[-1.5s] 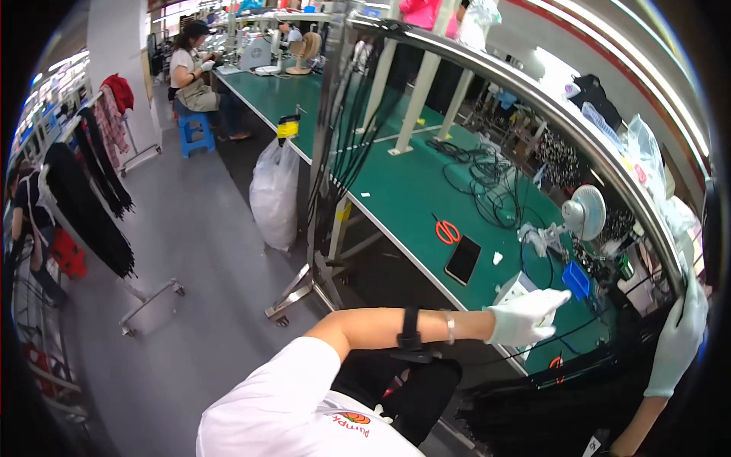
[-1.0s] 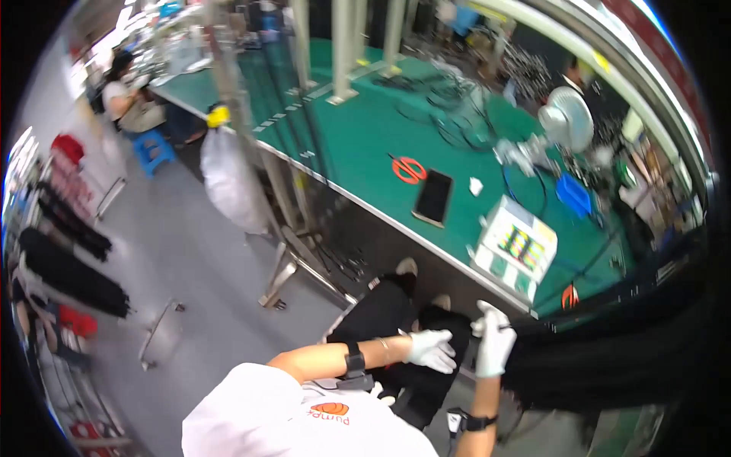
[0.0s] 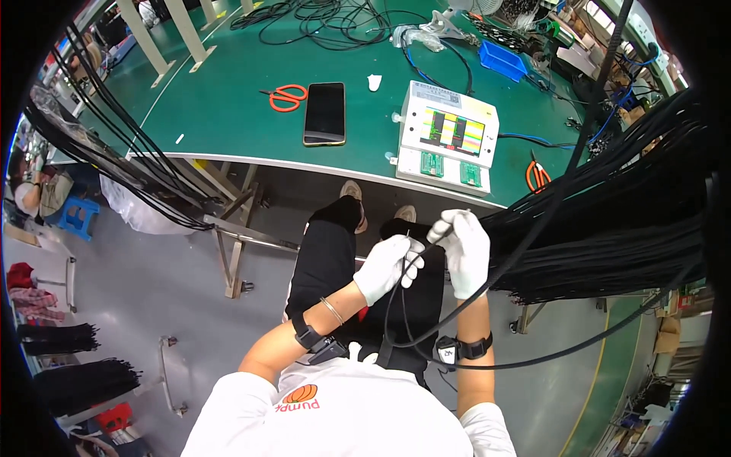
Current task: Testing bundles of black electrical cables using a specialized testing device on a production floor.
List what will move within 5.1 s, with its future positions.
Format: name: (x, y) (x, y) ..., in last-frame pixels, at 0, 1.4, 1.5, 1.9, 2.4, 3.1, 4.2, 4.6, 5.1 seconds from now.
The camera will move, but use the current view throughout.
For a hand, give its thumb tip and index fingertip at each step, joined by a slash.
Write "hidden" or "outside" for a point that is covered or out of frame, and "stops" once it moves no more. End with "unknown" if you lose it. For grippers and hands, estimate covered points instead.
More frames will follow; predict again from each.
black braided cable: (514, 257) (346, 162) (350, 162) (352, 161) (359, 162) (192, 101) (275, 129) (243, 116) (243, 116)
black braided cable: hidden hidden hidden hidden hidden hidden (546, 168) (522, 198) (508, 234)
left hand: (404, 237)/(421, 246) (421, 178)/(442, 195) (416, 183)/(437, 200) (429, 250)/(435, 265) (443, 279)/(444, 292) (407, 164)/(435, 153) (425, 188)/(432, 203) (418, 251)/(419, 265) (428, 249)/(435, 258)
right hand: (457, 215)/(441, 210) (465, 196)/(454, 204) stops

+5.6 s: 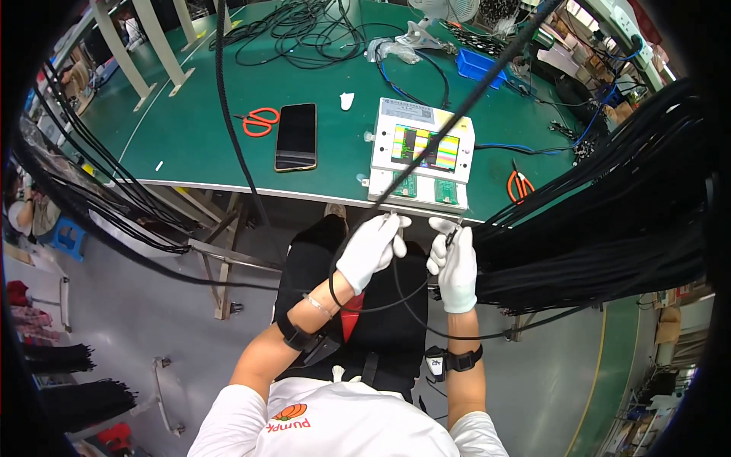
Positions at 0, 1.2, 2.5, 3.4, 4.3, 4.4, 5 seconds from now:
black braided cable: (391, 190) (374, 201) (174, 163) (131, 219) stops
black braided cable: hidden hidden hidden (520, 140) (512, 164) stops
left hand: (395, 220)/(408, 227) (398, 203)/(416, 221) (424, 279)/(433, 258) (362, 216)/(439, 258) (403, 272)/(406, 270) (401, 271)/(407, 271) (402, 274)/(411, 277)

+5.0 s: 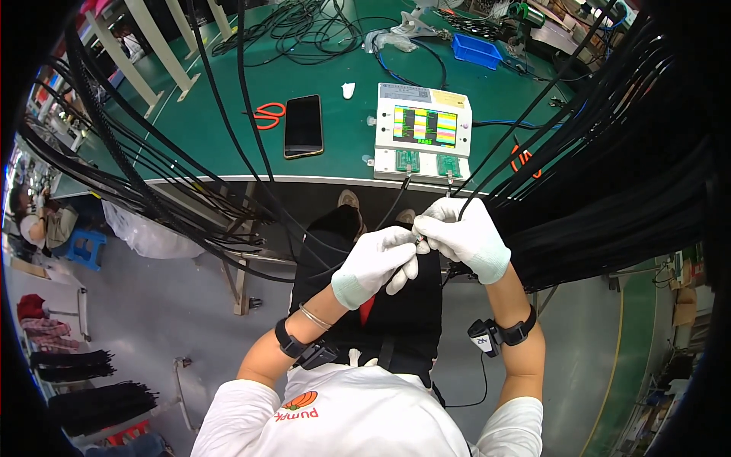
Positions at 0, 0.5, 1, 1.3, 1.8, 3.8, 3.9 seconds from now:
black braided cable: (508, 135) (512, 132) (487, 130) (540, 208) (522, 131) (367, 129) (366, 128)
left hand: (411, 246)/(420, 250) (412, 246)/(420, 249) (409, 292)/(409, 288) (373, 282)/(369, 276) (401, 288)/(406, 270) (408, 179)/(417, 202) (407, 178)/(417, 201)
right hand: (421, 220)/(425, 233) (452, 205)/(450, 204) (471, 158)/(474, 135) (454, 216)/(443, 213) (459, 199)/(443, 202) (455, 194)/(443, 197) (453, 193)/(442, 197)

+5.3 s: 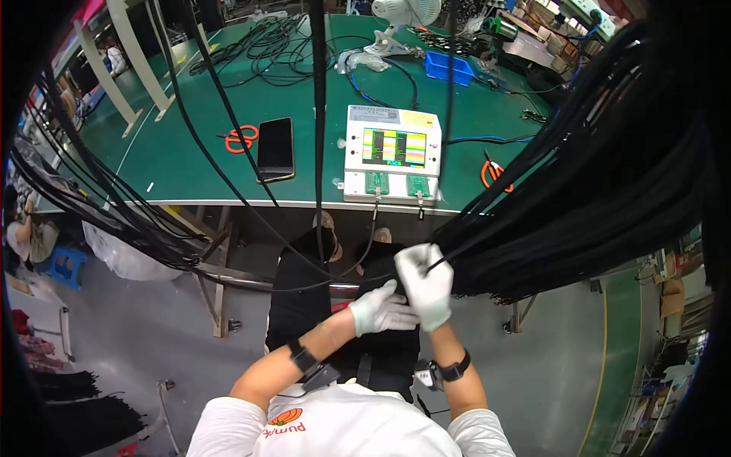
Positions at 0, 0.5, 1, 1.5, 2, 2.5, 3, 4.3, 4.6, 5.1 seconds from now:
black braided cable: (320, 149) (320, 149) (320, 149) (279, 140) (312, 139) (335, 145) (289, 152) hidden hidden hidden
black braided cable: (468, 242) (360, 207) (323, 203) (314, 160) (347, 163) (350, 165) (378, 169) (341, 173) (332, 173) (134, 280)
left hand: (401, 290)/(409, 291) (403, 292)/(410, 298) (405, 282)/(408, 277) (363, 201)/(369, 210) (374, 194)/(382, 205) (379, 208)/(383, 222) (379, 202)/(394, 224) (371, 193)/(397, 214) (385, 274)/(391, 283) (263, 208)/(275, 181)
right hand: (401, 257)/(403, 257) (433, 280)/(429, 271) (432, 246)/(416, 247) (423, 198)/(423, 209) (421, 198)/(416, 205) (416, 207)/(415, 214) (422, 211)/(416, 215) (416, 210)/(412, 221) (417, 205)/(409, 218) (623, 139)/(654, 104)

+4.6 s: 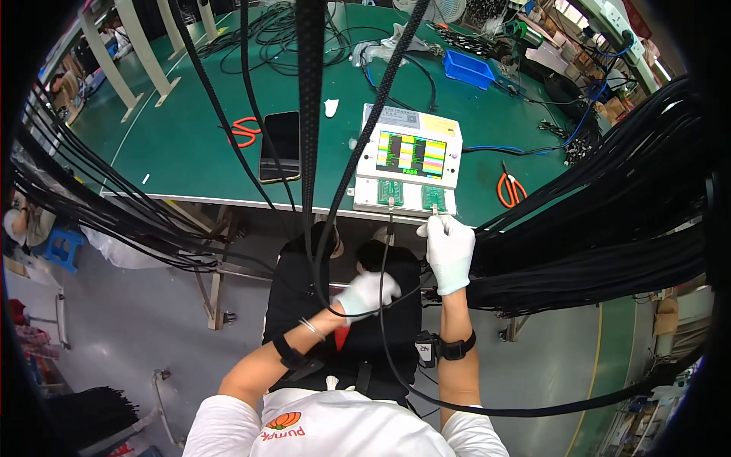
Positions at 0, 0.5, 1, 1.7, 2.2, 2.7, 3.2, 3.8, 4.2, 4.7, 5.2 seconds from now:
black braided cable: (348, 177) (128, 292) (128, 292) (128, 292) (128, 292) (128, 292) (144, 246) hidden hidden hidden hidden
black braided cable: hidden hidden (619, 133) (517, 263) (477, 250) (508, 228) (528, 236) (509, 223) (521, 230) (502, 226) (508, 221)
left hand: (392, 284)/(397, 294) (271, 213)/(287, 184) (474, 214)/(469, 163) (407, 283)/(417, 289) (401, 309)/(405, 307) (417, 245)/(425, 245) (387, 207)/(387, 214) (388, 216)/(401, 231) (390, 215)/(409, 219) (385, 208)/(406, 213) (402, 318)/(404, 317)

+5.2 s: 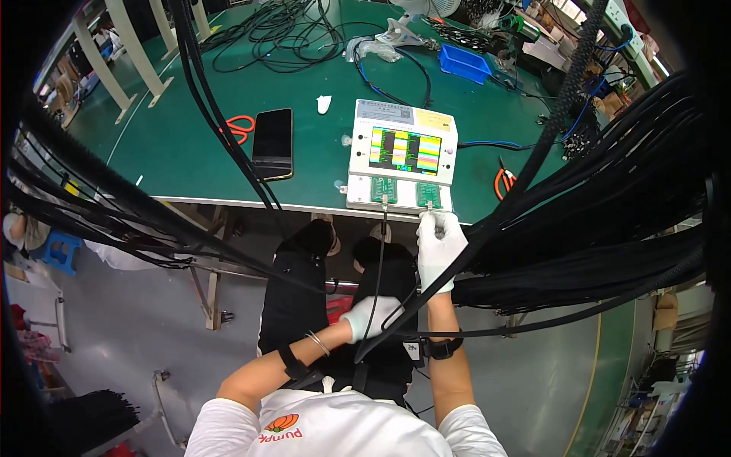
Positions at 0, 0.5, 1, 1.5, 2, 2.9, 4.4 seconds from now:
black braided cable: (503, 217) (146, 183) (146, 183) (146, 183) (146, 183) (207, 207) hidden
black braided cable: hidden hidden (515, 126) (516, 192) (517, 251) (526, 201) (543, 214)
left hand: (398, 316)/(399, 315) (276, 220)/(290, 200) (460, 211)/(466, 173) (403, 282)/(417, 287) (401, 296)/(413, 304) (386, 206)/(390, 217) (382, 201)/(404, 222)

